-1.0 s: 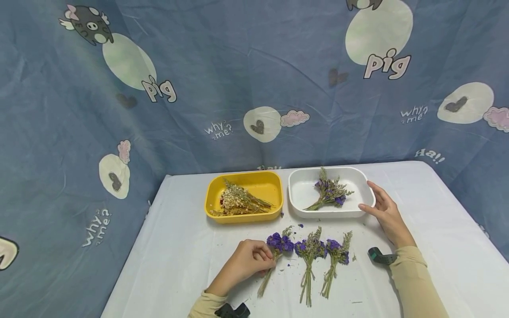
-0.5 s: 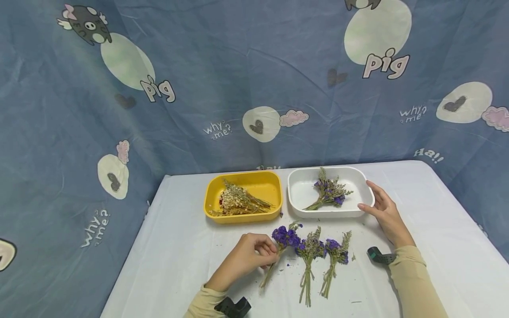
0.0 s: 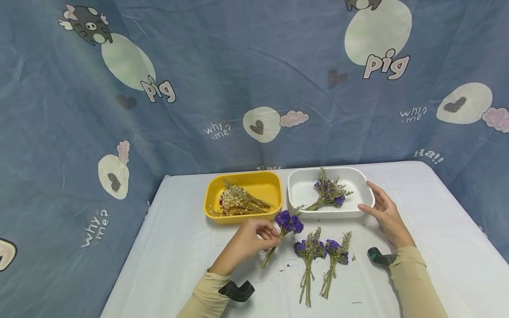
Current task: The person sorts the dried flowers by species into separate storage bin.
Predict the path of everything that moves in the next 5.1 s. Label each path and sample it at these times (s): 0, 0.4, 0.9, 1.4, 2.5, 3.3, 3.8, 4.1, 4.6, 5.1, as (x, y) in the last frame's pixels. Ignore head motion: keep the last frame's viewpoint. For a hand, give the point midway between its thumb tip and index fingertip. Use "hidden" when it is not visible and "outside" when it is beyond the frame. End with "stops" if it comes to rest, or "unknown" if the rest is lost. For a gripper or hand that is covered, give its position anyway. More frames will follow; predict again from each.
purple dried flower bunch: (282, 235) (285, 222) (292, 207) (302, 195) (319, 188) (326, 194) stops
left hand: (272, 239) (276, 227) (281, 210) (291, 199) (311, 190) (313, 197) (312, 195) (309, 192) (300, 195) (293, 216)

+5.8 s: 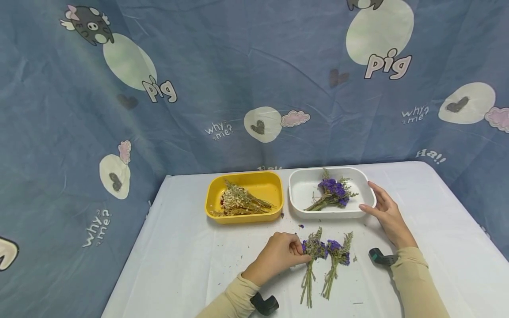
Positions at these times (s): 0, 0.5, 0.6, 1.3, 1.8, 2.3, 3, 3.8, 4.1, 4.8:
purple dried flower bunch: (310, 261) (310, 261) (310, 261) (311, 261) (310, 259) (309, 257) (306, 242) (302, 218) (304, 208) (309, 192)
left hand: (298, 256) (300, 269) (300, 268) (303, 264) (300, 262) (300, 257) (297, 243) (294, 217) (294, 208) (300, 194)

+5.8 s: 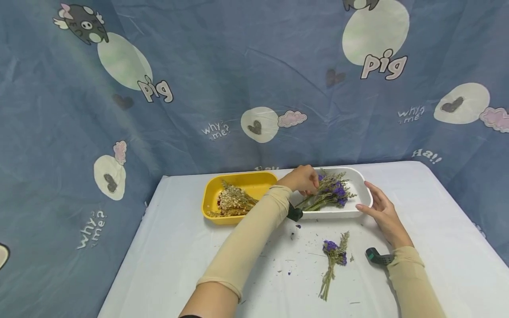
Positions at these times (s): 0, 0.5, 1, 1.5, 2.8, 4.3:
left hand: (309, 191) (311, 196) (310, 194) (306, 192) (311, 244) (321, 268)

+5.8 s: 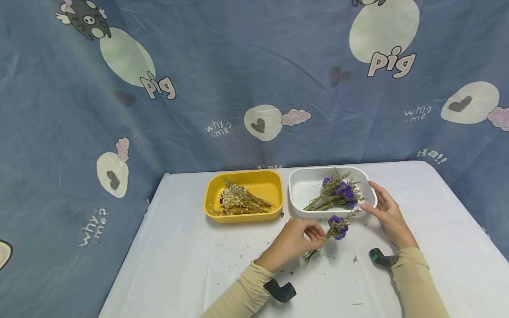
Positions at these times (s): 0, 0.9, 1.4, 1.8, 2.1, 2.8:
purple dried flower bunch: (329, 236) (313, 187) (317, 182) (317, 186) stops
left hand: (316, 239) (300, 190) (305, 183) (303, 185) (305, 188) (308, 189)

